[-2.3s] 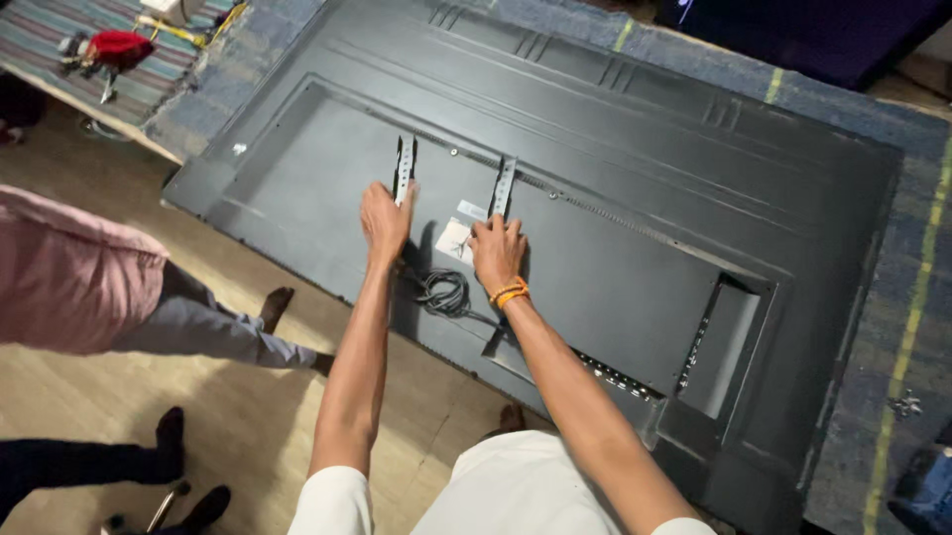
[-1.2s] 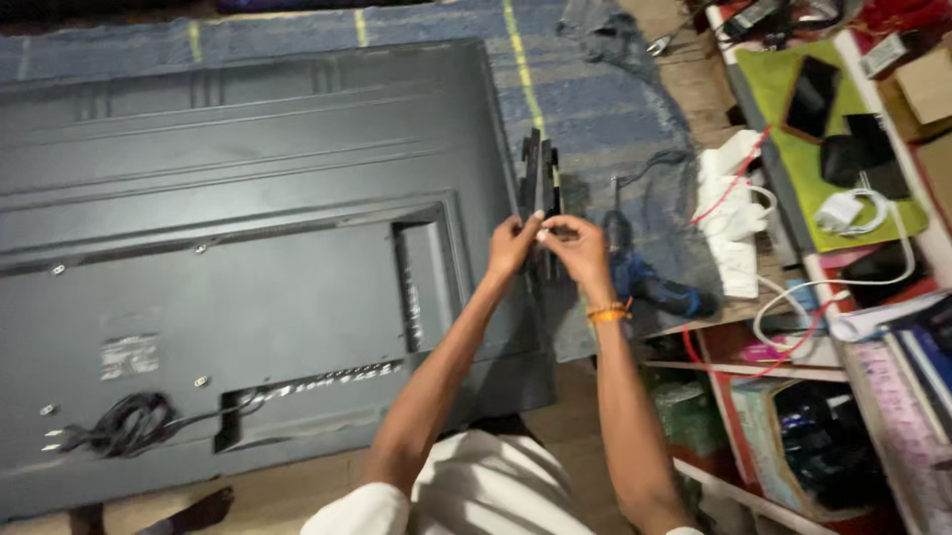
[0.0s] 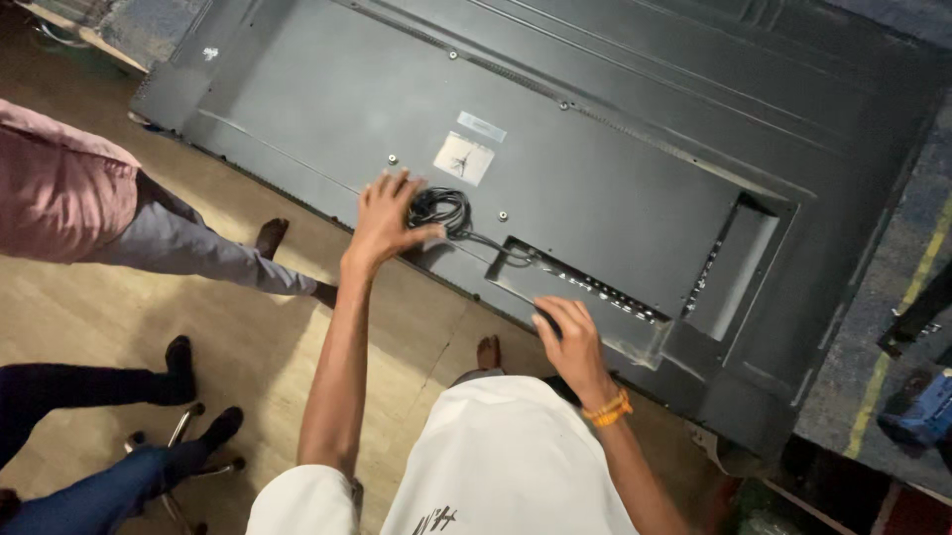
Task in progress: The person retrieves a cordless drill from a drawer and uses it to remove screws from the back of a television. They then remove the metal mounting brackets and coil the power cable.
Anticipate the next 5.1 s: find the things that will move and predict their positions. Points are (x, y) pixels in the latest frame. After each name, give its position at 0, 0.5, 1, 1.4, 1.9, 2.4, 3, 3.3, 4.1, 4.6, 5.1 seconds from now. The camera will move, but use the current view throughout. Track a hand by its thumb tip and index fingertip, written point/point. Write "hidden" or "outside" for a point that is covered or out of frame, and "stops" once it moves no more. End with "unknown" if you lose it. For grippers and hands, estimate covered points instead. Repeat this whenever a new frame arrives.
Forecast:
black power cable: (440, 214) (488, 201) (517, 218) (505, 237) (542, 289) (597, 304) (532, 304) (509, 294) (551, 284) (556, 319) (533, 302)
left hand: (442, 233)/(421, 180) (451, 225)/(426, 182) (510, 250)/(517, 233) (520, 261)/(500, 246) (527, 320)/(520, 275) (491, 322)/(487, 310) (509, 308)/(512, 310) (476, 246)/(479, 252) (545, 293)/(548, 272) (551, 321)/(553, 337) (511, 252)/(517, 283)
right hand: (536, 317)/(539, 301) (502, 221)/(506, 204) (533, 248)/(543, 224) (529, 280)/(540, 260) (560, 313)/(568, 297) (624, 314)/(625, 296) (560, 321)/(562, 309) (540, 345)/(538, 332) (583, 306)/(578, 292) (578, 327)/(583, 300) (538, 340)/(548, 312)

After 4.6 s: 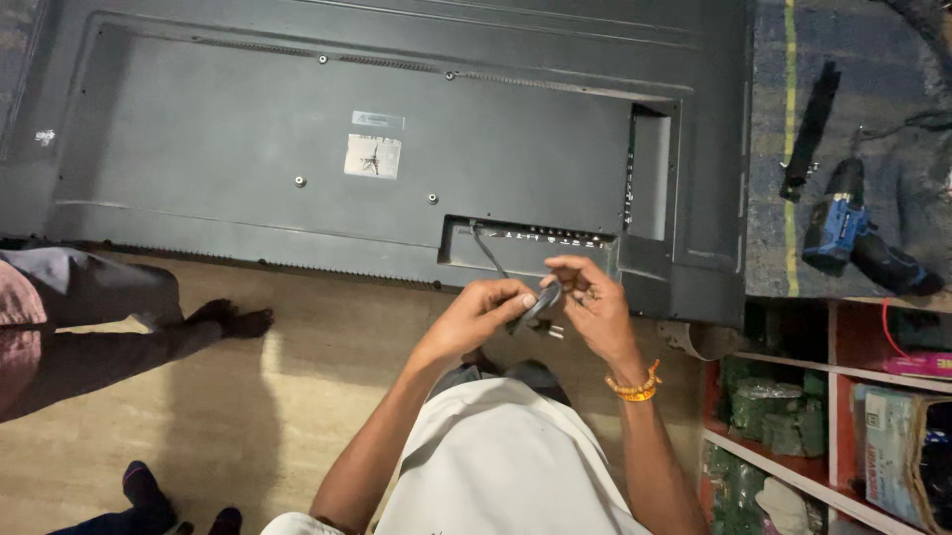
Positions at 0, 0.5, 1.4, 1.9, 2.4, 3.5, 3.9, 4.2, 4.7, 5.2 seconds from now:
black power cable: (535, 302) (501, 283) (502, 291) (510, 269) (502, 266) (494, 294) (499, 320) (539, 325) (527, 324) (521, 301)
left hand: (528, 302)/(533, 315) (463, 243)/(479, 271) (508, 249)/(475, 283) (495, 235)/(476, 277) (478, 234)/(488, 251) (470, 297)/(470, 281) (473, 276)/(479, 271) (570, 413)/(594, 406) (511, 303)/(524, 320) (514, 296)/(507, 282)
right hand: (552, 296)/(549, 268) (518, 320)/(517, 289) (524, 290)/(523, 298) (589, 208)/(585, 230) (619, 292)/(621, 292) (507, 288)/(503, 270) (523, 354)/(529, 337) (567, 330)/(570, 288) (549, 363)/(543, 349) (544, 333)/(542, 329)

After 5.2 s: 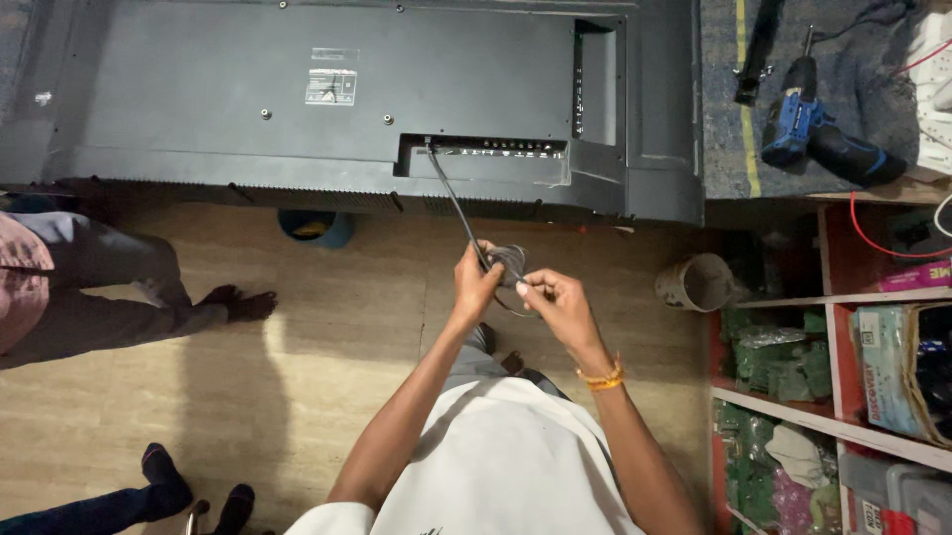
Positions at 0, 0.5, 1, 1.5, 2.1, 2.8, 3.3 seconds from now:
black power cable: (504, 266) (529, 259) (512, 281) (477, 274) (515, 246) (487, 301) (513, 280)
left hand: (499, 265)/(491, 252) (516, 252)/(524, 239) (511, 256)/(510, 265) (469, 249)/(473, 246) (501, 245)/(514, 216) (359, 174)/(375, 172) (504, 293)/(492, 288)
right hand: (524, 288)/(523, 285) (733, 339)/(702, 365) (535, 308)/(539, 297) (534, 353)/(537, 371) (507, 282)/(524, 245) (627, 407)/(626, 396) (558, 271)/(557, 257)

